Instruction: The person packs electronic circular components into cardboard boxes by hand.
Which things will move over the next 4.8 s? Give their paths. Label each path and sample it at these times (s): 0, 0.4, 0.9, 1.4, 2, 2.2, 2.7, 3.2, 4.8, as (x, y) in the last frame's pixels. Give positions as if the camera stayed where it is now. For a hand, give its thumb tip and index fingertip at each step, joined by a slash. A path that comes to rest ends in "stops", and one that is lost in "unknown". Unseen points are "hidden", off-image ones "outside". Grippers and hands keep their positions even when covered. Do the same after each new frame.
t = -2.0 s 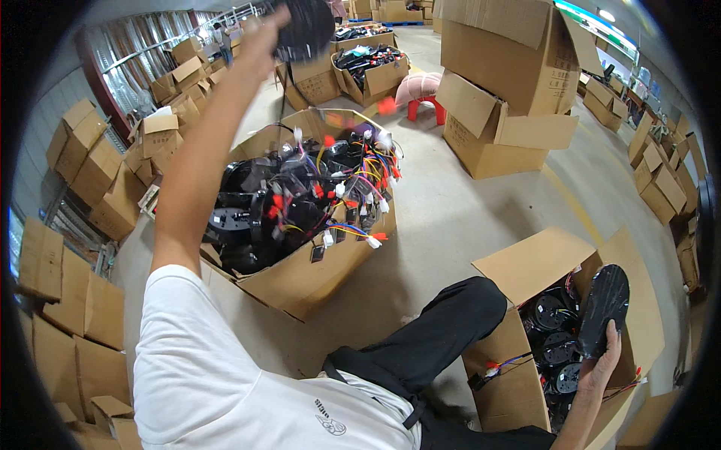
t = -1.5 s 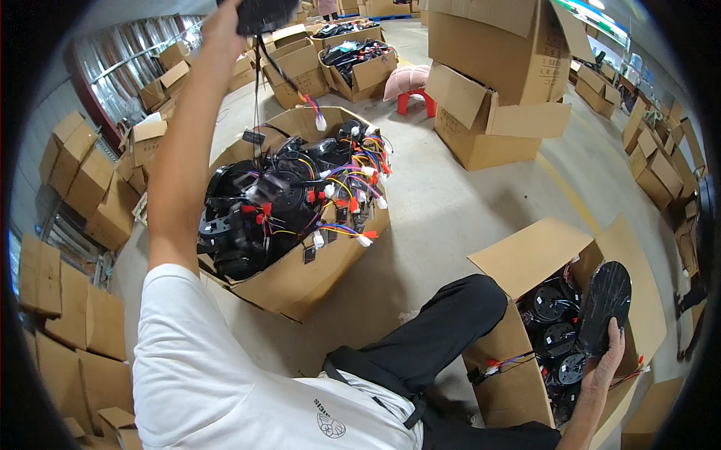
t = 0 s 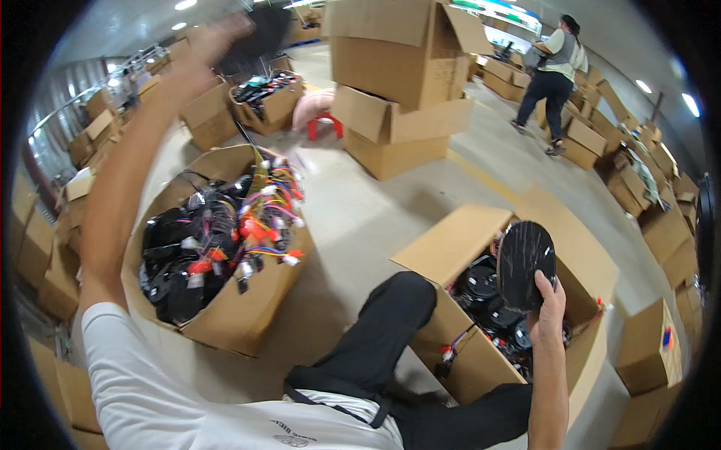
black round electronic component with wires: (526, 265) (466, 231) (503, 348) (443, 354) (611, 258) (659, 222) hidden hidden hidden
black round electronic component with wires: (255, 39) (399, 254) (484, 341) (454, 373) (592, 295) (626, 261) (550, 305) (453, 306) hidden
left hand: (224, 36)/(225, 38) (387, 178)/(420, 222) (470, 349)/(471, 318) (444, 368)/(448, 342) (597, 294)/(594, 262) (641, 254)/(642, 254) (503, 242)/(497, 240) (486, 253)/(485, 241) (162, 277)/(161, 262)
right hand: (533, 269)/(530, 260) (503, 262)/(507, 236) (500, 353)/(501, 338) (461, 385)/(487, 357) (587, 325)/(587, 298) (648, 289)/(647, 263) (554, 309)/(564, 300) (459, 309)/(451, 313) (487, 314)/(487, 321)

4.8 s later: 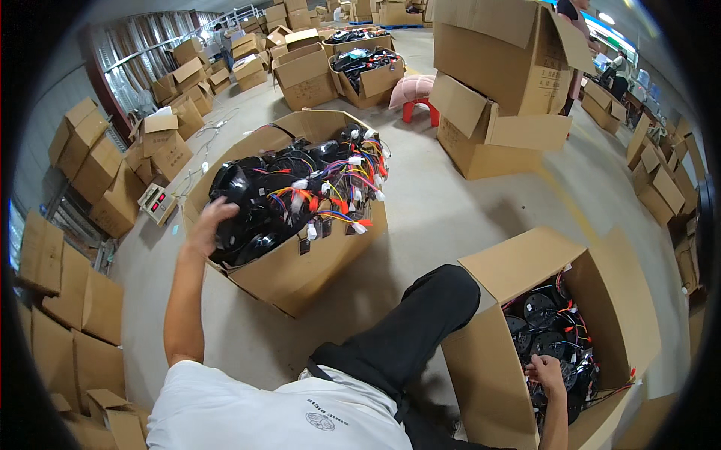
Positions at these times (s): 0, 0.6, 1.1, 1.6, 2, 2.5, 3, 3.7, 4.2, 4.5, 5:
black round electronic component with wires: (231, 193) (355, 111) (536, 331) (537, 337) (547, 354) (566, 344) (564, 336) (560, 347) (542, 323) (559, 343) (532, 305)
black round electronic component with wires: hidden hidden hidden (244, 221) (237, 140) (449, 122) (357, 158) (400, 201) (479, 225) (473, 224) (515, 292)
left hand: (244, 209)/(248, 197) (326, 132)/(366, 106) (464, 322)/(484, 278) (237, 233)/(231, 201) (221, 129)/(240, 127) (441, 97)/(449, 98) (347, 142)/(359, 142) (396, 193)/(388, 185) (473, 227)/(464, 205) (482, 236)/(472, 217) (510, 313)/(510, 288)
right hand: (537, 358)/(533, 365) (555, 323)/(550, 322) (563, 337)/(559, 317) (555, 339)/(551, 324) (566, 344)/(562, 330) (586, 342)/(581, 331) (586, 332)/(581, 320) (578, 333)/(574, 324) (559, 312)/(557, 304) (580, 336)/(578, 328) (512, 309)/(555, 297)

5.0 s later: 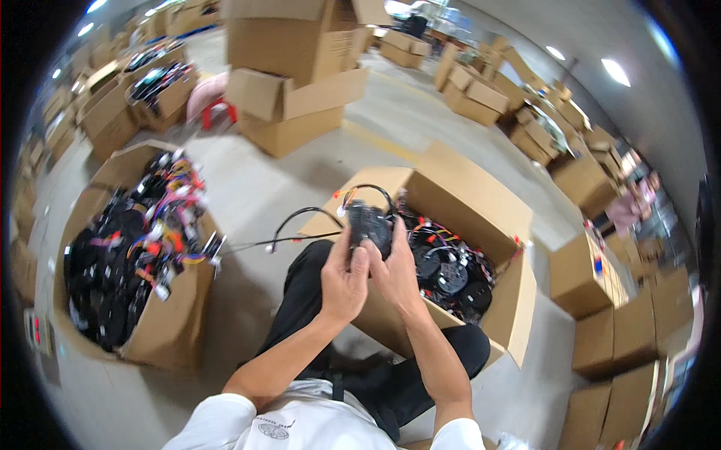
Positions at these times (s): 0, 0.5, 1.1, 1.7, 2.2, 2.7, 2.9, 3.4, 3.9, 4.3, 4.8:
black round electronic component with wires: (381, 234) (399, 272) (374, 293) (382, 304) (383, 305) (401, 308) (388, 306) (385, 309) (381, 309) (375, 309) (389, 315)
black round electronic component with wires: (359, 231) (380, 285) (347, 299) (356, 304) (356, 304) (372, 312) (359, 308) (356, 310) (355, 308) (350, 307) (360, 315)
tangled bunch of colored wires with connectors and tags: (194, 254) (194, 254) (187, 263) (197, 259) (201, 265) (208, 264) (201, 267) (197, 267) (192, 266) (191, 268) (201, 268)
left hand: (365, 249)/(354, 230) (360, 324)/(358, 298) (193, 270)/(191, 264) (210, 272)/(207, 264) (210, 281)/(206, 266) (211, 294)/(207, 294) (200, 286)/(199, 280) (210, 267)/(212, 259) (210, 279)/(210, 272) (201, 286)/(205, 282) (209, 289)/(211, 280)
right hand: (365, 245)/(398, 218) (384, 293)/(412, 256) (356, 304)/(383, 272) (365, 308)/(391, 277) (365, 309)/(392, 279) (376, 312)/(397, 285) (369, 308)/(391, 283) (367, 311)/(388, 287) (362, 315)/(388, 288) (359, 317)/(385, 288) (365, 319)/(395, 292)

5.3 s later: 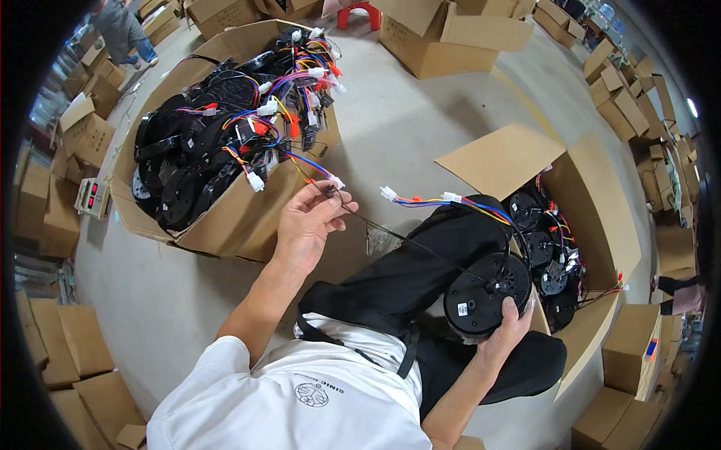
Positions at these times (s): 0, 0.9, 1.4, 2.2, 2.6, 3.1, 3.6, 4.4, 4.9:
black round electronic component with wires: (487, 297) (475, 291) (490, 270) (502, 289) (501, 288) (507, 289) (514, 278) (545, 239) (529, 273)
tangled bunch of colored wires with connectors and tags: (313, 172) (315, 154) (303, 121) (314, 163) (298, 152) (292, 148) (299, 162) (287, 147) (303, 159)
left hand: (337, 199)/(336, 184) (276, 150)/(291, 144) (280, 100)/(292, 87) (324, 194)/(329, 185) (272, 148)/(264, 129) (262, 142)/(256, 134) (286, 154)/(275, 137) (235, 103)/(249, 73) (291, 148)/(282, 142)
right hand: (508, 300)/(525, 279) (495, 301)/(519, 282) (520, 282)/(551, 252) (525, 294)/(538, 277) (527, 293)/(543, 277) (533, 296)/(552, 278) (543, 288)/(566, 260) (575, 240)/(588, 213) (558, 275)/(568, 254)

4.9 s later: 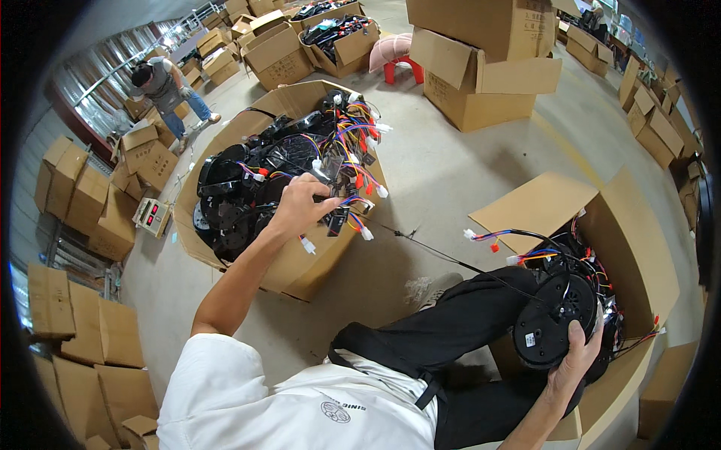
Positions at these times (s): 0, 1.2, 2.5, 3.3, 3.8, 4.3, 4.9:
black round electronic component with wires: (554, 321) (436, 358) stops
tangled bunch of colored wires with connectors and tags: (345, 210) (333, 217) (301, 234) (308, 275) (307, 265) (288, 269) (314, 268)
left hand: (334, 200)/(327, 194) (320, 223)/(315, 222) (290, 239)/(283, 226) (304, 299)/(290, 293) (285, 281)/(286, 273) (262, 276)/(263, 277) (312, 277)/(307, 267)
right hand: (576, 320)/(592, 297) (456, 290)/(457, 268) (316, 246)/(311, 233) (317, 289)/(315, 284) (351, 262)/(350, 266) (332, 303)/(331, 296) (389, 289)/(380, 289)

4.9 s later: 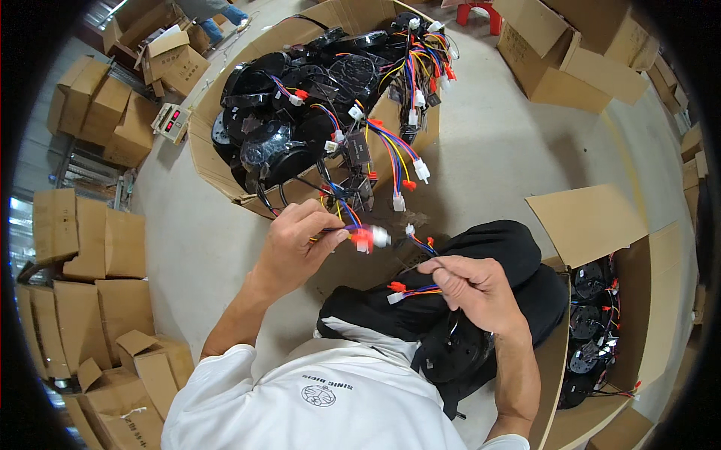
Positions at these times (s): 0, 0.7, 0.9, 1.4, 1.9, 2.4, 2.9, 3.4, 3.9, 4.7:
tangled bunch of colored wires with connectors and tags: (347, 225) (345, 221) (340, 212) (356, 210) (331, 204) (346, 210) (347, 211) (341, 210) (347, 213) (349, 209)
left hand: (342, 235)/(339, 222) (346, 221)/(340, 211) (333, 196)/(341, 176) (348, 201)/(353, 196) (311, 191)/(310, 185) (336, 211)/(340, 190) (336, 221)/(329, 211) (336, 215)/(332, 204) (337, 212)/(335, 205) (343, 212)/(339, 215)
right hand: (434, 278)/(421, 272) (461, 294)/(452, 282) (428, 332)/(417, 307) (408, 315)/(401, 295) (456, 308)/(447, 291) (462, 335)/(455, 316) (418, 319)/(413, 298) (357, 221)/(357, 192) (411, 194)/(415, 193) (354, 223)/(367, 189)

